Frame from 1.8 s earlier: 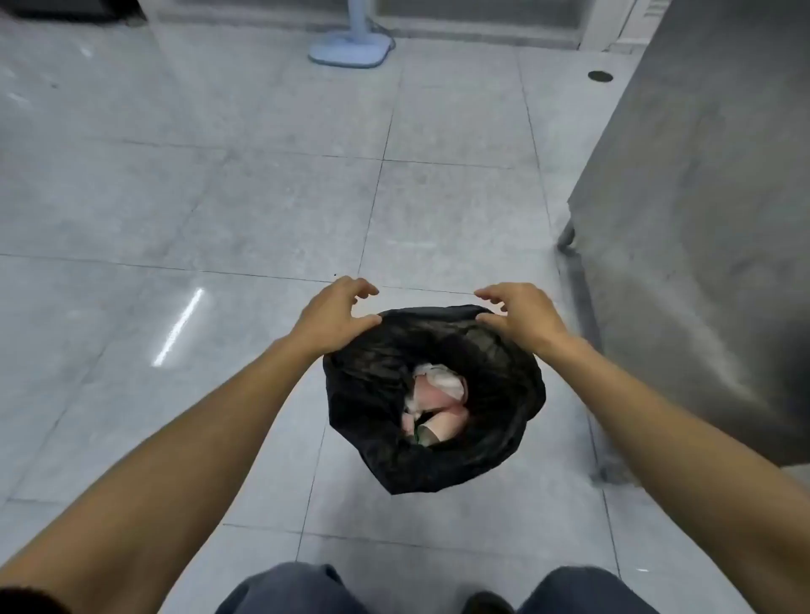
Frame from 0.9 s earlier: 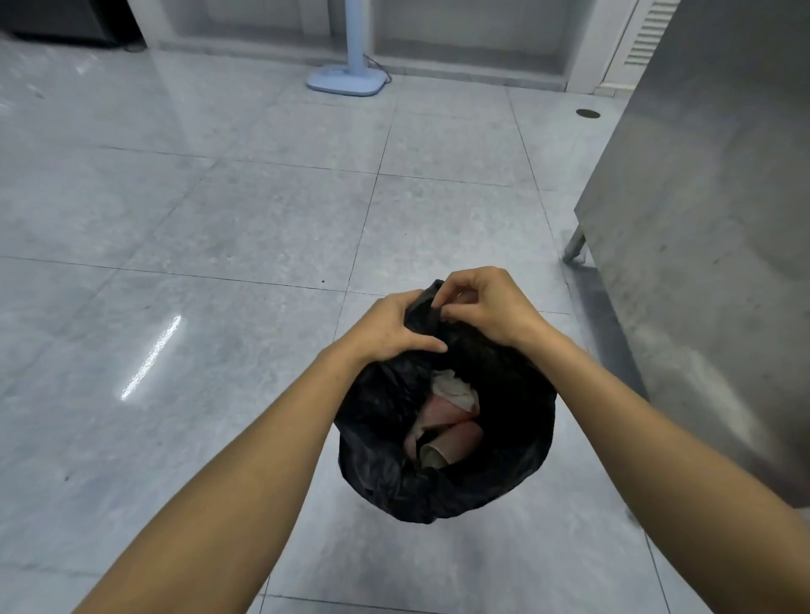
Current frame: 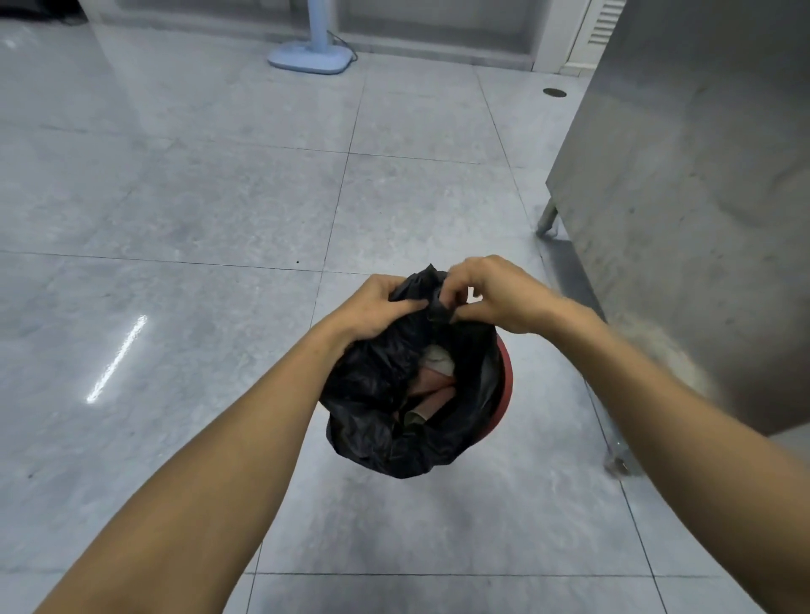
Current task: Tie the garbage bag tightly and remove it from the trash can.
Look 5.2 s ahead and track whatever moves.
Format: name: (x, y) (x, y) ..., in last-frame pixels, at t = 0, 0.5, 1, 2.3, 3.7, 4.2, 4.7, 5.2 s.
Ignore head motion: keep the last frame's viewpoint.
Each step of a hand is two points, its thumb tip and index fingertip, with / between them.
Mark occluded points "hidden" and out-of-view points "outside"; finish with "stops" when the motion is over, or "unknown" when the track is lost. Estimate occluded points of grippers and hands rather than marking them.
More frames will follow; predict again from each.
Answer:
black garbage bag: (413, 377) (404, 375) (415, 371) (432, 370) (431, 373) (428, 379) (423, 375) (421, 378)
left hand: (427, 302)/(427, 308) (403, 319)/(395, 303) (410, 322)/(410, 312) (414, 368)/(404, 360) (423, 353)/(409, 315) (421, 338)/(421, 317) (416, 329)/(426, 312) (440, 353)/(425, 316)
right hand: (452, 319)/(445, 314) (437, 305)/(436, 293) (440, 297)/(445, 298) (436, 306)/(443, 302) (439, 319)/(441, 316) (454, 332)/(435, 317) (451, 341)/(448, 335) (448, 336)/(447, 327)

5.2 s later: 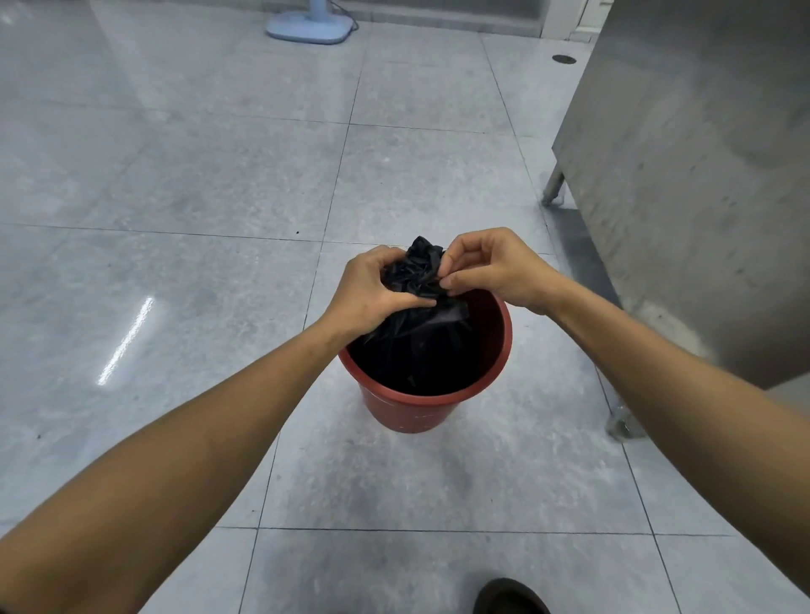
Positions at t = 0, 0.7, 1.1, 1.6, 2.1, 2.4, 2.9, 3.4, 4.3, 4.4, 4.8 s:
black garbage bag: (415, 323) (429, 319) (440, 304) (445, 294) (444, 303) (436, 317) (429, 327) (424, 320) (426, 327) stops
white plastic tie strip: hidden hidden hidden (550, 316) (495, 276) (462, 223) (503, 302) (370, 238) (424, 291) stops
left hand: (437, 304)/(422, 269) (431, 292)/(428, 273) (433, 292)/(435, 270) (438, 286)/(437, 265) (442, 294)/(446, 258) (439, 306)/(446, 279) (433, 300)/(446, 281) (416, 274)/(416, 268) (396, 313)/(412, 306) (390, 325)/(408, 310) (423, 325)/(426, 318)
right hand: (445, 287)/(444, 277) (534, 296)/(532, 295) (523, 300)/(516, 287) (520, 307)/(510, 310) (486, 272)/(486, 266) (471, 232)/(475, 233) (430, 271)/(426, 273) (460, 285)/(457, 292) (453, 306)/(435, 306) (450, 303)/(434, 301) (448, 300)/(432, 293)

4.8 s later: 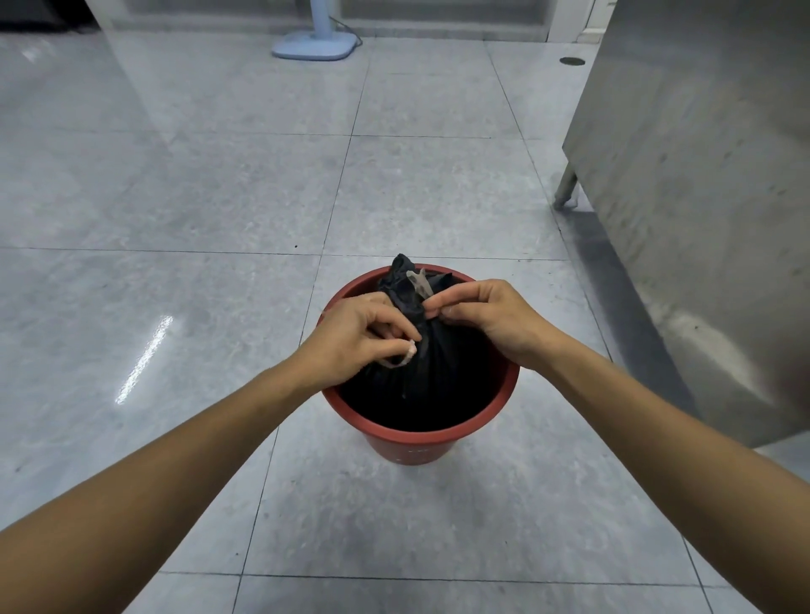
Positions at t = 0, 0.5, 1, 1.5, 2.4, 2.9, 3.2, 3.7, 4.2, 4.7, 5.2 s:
black garbage bag: (418, 351) (418, 351) (418, 351) (418, 351) (418, 351) (418, 351) (418, 351) (418, 351) (418, 351) (410, 361) (404, 325)
white plastic tie strip: (420, 304) (435, 322) (435, 301) (419, 340) (425, 329) (420, 340) (416, 339) (415, 342) (412, 352) (412, 352) (414, 309)
left hand: (415, 345)/(419, 337) (423, 312)/(406, 338) (425, 311)/(419, 331) (405, 314)/(421, 320) (402, 341)/(396, 339) (378, 369)/(372, 370) (361, 370)/(355, 372) (348, 366)/(344, 366) (386, 326)/(363, 275) (399, 329)/(388, 312) (400, 270)/(387, 275)
right hand: (445, 314)/(425, 308) (439, 327)/(421, 307) (446, 291)/(433, 287) (430, 335)/(425, 334) (456, 313)/(457, 310) (465, 279)/(473, 282) (477, 274)/(488, 278) (489, 272)/(494, 276) (438, 312)/(433, 262) (416, 318)/(415, 309) (434, 270)/(440, 267)

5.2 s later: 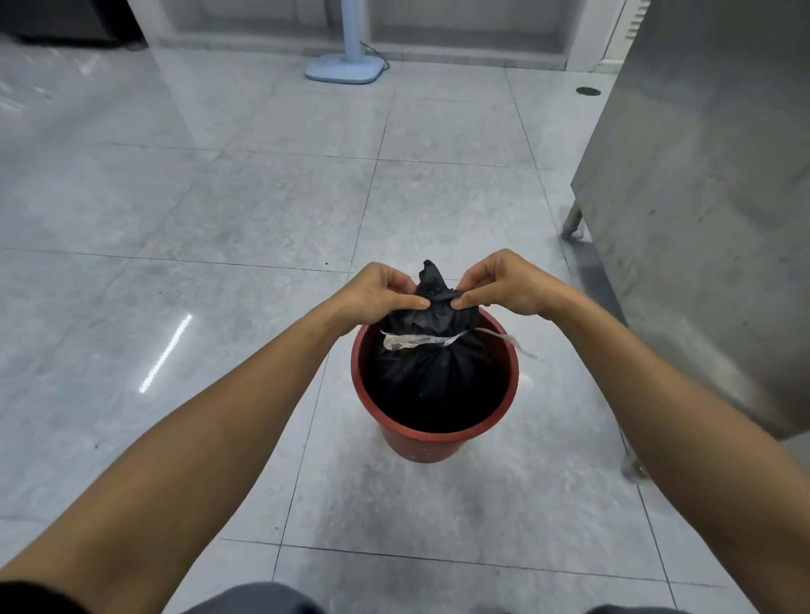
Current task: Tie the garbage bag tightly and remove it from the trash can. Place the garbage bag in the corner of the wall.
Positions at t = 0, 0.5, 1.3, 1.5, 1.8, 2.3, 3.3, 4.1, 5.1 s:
black garbage bag: (433, 354) outside hidden hidden hidden hidden hidden outside outside
white plastic tie strip: (439, 341) (432, 34) hidden hidden hidden hidden outside outside outside
left hand: (428, 307)/(417, 309) (397, 53)/(384, 44) unknown
right hand: (454, 308)/(459, 306) (460, 39)/(463, 18) unknown

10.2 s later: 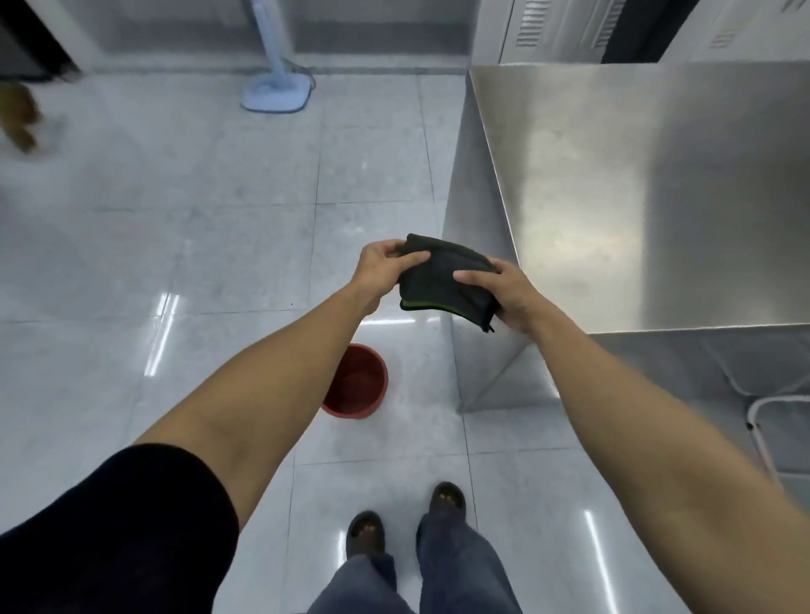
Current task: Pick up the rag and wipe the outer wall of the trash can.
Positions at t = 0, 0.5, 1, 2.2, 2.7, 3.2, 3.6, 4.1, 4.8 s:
red plastic trash can: (354, 381) (354, 381) (346, 373) (384, 370) stops
dark rag with green edge: (447, 281) (412, 347) (421, 364) (402, 371) (397, 374) (396, 367) (391, 384) (404, 371) (410, 387)
left hand: (428, 253)/(421, 247) (384, 328)/(387, 328) (390, 388)/(383, 366) (349, 368)/(348, 356) (350, 369)/(348, 358) (351, 379)/(355, 367) (354, 367)/(357, 356) stops
right hand: (454, 278)/(453, 270) (420, 340)/(418, 333) (422, 359)/(422, 357) (388, 374)/(394, 358) (385, 382)/(386, 364) (382, 362)/(384, 351) (384, 390)/(379, 375) (396, 359)/(396, 364) (404, 390)/(401, 374)

